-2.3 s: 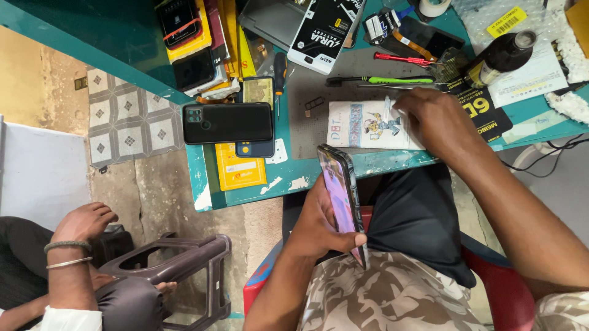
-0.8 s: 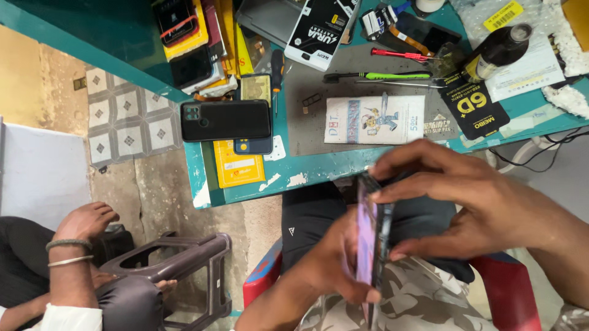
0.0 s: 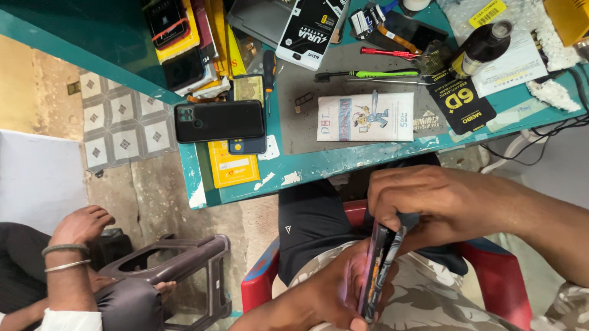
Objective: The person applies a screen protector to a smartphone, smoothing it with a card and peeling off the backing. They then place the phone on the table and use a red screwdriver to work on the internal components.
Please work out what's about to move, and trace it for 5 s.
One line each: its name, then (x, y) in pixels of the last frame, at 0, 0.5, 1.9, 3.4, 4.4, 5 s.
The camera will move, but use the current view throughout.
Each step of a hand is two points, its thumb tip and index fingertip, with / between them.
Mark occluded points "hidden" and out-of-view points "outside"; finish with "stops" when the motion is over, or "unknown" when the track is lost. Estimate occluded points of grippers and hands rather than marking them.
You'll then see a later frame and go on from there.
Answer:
smartphone: (377, 270) (369, 270) (336, 178) (372, 250) (364, 187) (392, 268)
patterned phone back cover: (388, 267) (377, 266) (336, 175) hidden (365, 185) (402, 270)
left hand: (365, 324)/(387, 254) (359, 323)/(375, 269) (323, 186)/(298, 169) (356, 258)/(348, 201) (351, 181)/(329, 138) (397, 252)/(391, 198)
right hand: (398, 257)/(403, 224) (387, 258)/(389, 218) (394, 173)/(386, 153) (393, 184)/(366, 202) (424, 230)/(433, 213) (391, 209)/(398, 202)

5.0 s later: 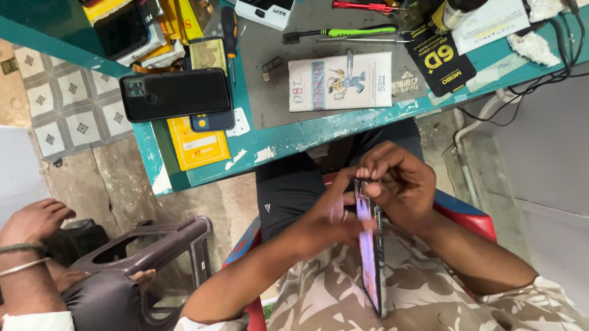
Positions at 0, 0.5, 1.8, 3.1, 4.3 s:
smartphone: (370, 246) (370, 251) (315, 199) (297, 97) (310, 85)
patterned phone back cover: (380, 248) (380, 251) (317, 196) (299, 94) (312, 80)
left hand: (375, 230)/(368, 172) (377, 203)/(374, 189) (301, 186)/(280, 149) (285, 88)/(250, 65) (302, 65)/(261, 31)
right hand: (367, 185)/(374, 176) (375, 164)/(371, 181) (447, 157)/(385, 143) (342, 99)/(327, 74) (347, 119)/(325, 81)

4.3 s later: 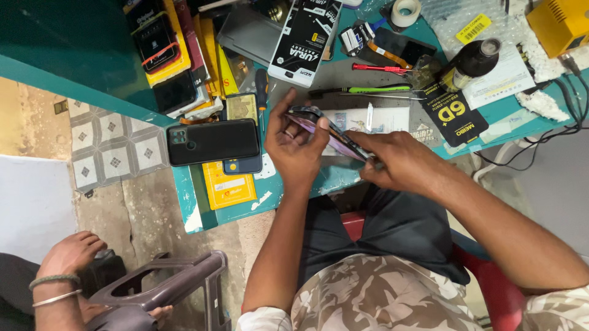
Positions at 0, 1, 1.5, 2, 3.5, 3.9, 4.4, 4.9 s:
smartphone: (333, 135) (367, 158) (337, 131) (290, 157) (266, 167) (262, 171) (266, 179) (271, 178)
patterned phone back cover: (335, 131) hidden hidden (292, 155) (266, 166) (263, 169) (266, 176) (271, 172)
thin pry card: (369, 117) hidden hidden hidden hidden (368, 134) (347, 198) (347, 190)
white packet with cartoon print: (366, 125) (366, 125) (366, 125) (352, 131) (343, 138) (325, 147) stops
left hand: (327, 119)/(291, 89) (402, 197)/(351, 131) (327, 155)/(328, 135) (309, 165)/(296, 141) (278, 168)/(267, 163) (278, 171)/(264, 164) (292, 181)/(262, 166) (298, 178)/(266, 154)
right hand: (367, 165)/(347, 132) (394, 174)/(372, 136) (361, 181)/(370, 153) (392, 127)/(393, 121) (393, 141)/(390, 133) (369, 132)/(366, 123) (364, 199)/(379, 192) (356, 208)/(361, 208)

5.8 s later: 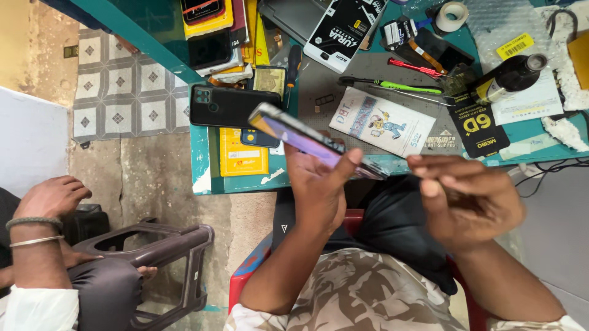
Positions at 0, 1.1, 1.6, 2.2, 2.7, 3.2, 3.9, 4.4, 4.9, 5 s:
smartphone: (311, 143) (324, 139) (336, 140) (342, 143) (341, 137) (350, 136) (356, 136) (352, 137) (357, 134) (363, 134)
thin pry card: (409, 175) (365, 155) (373, 153) (372, 144) hidden hidden (378, 123) hidden hidden hidden
left hand: (360, 157)/(310, 120) (374, 158)/(323, 122) (392, 173)/(340, 125) (400, 176)/(350, 131) (376, 148)/(347, 129) (393, 151)/(359, 124) (411, 168)/(365, 130) (392, 151)/(360, 135) (412, 155)/(365, 119) (415, 162)/(356, 109)
right hand: (429, 177)/(449, 177) (366, 169)/(381, 174) (385, 158)/(403, 165) (383, 149)/(403, 160) (371, 160)/(381, 159) (382, 146)/(396, 150) (391, 129)/(411, 140) (376, 139)/(386, 145) (382, 130)/(395, 132) (386, 120)/(399, 120)

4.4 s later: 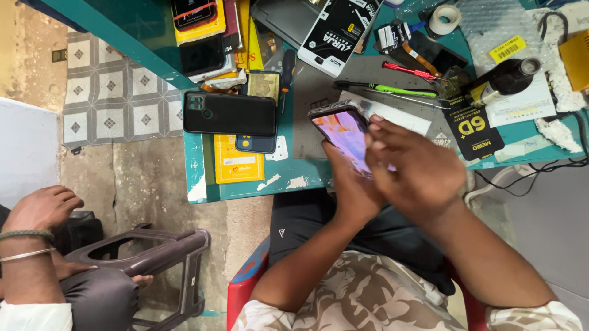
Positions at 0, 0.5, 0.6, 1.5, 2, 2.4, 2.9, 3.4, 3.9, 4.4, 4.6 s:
smartphone: (348, 141) (352, 138) (358, 138) (303, 142) (344, 160) (358, 137) (330, 148) (321, 153) (373, 131) stops
patterned phone back cover: hidden hidden hidden (307, 137) (357, 131) (391, 80) (392, 59) (348, 28) stops
left hand: (387, 154)/(356, 138) (408, 157)/(360, 121) (411, 164)/(350, 112) (327, 165)/(302, 108) (329, 126)/(367, 111) (329, 121)/(380, 118) (296, 131)/(348, 115) (281, 139)/(333, 111) (383, 198)/(359, 126) (336, 171)/(322, 149) (332, 160)/(320, 141)
right hand: (371, 143)/(382, 150) (377, 134)/(390, 136) (381, 124)/(394, 125) (374, 76)/(377, 70) (364, 175)/(361, 127) (404, 92)/(413, 78) (427, 32)/(420, 49) (432, 12)/(431, 31) (416, 114)/(419, 98) (357, 105)/(364, 85) (380, 128)/(393, 101)

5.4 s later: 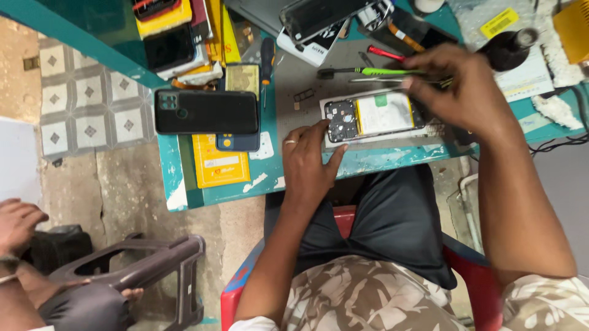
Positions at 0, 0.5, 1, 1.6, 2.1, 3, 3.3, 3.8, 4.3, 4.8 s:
red screwdriver: (390, 55) (389, 49) (395, 112) (385, 116) (365, 119) (360, 123) (360, 120) (364, 120) (368, 115) (363, 117)
left hand: (345, 149)/(325, 119) (344, 150)/(337, 88) (346, 146)/(329, 85) (348, 146)/(330, 86) (348, 146)/(330, 85) (315, 160)/(303, 146) (338, 154)/(333, 130) (301, 111)/(295, 99) (300, 108)/(296, 102) (300, 77)/(300, 74)
right hand: (407, 92)/(410, 68) (410, 52)/(401, 42) (386, 123)/(424, 96) (376, 128)/(404, 104) (367, 136)/(380, 113) (362, 136)/(364, 117) (361, 128)/(366, 107) (367, 127)/(368, 107) (364, 122)/(371, 107) (357, 131)/(361, 118)

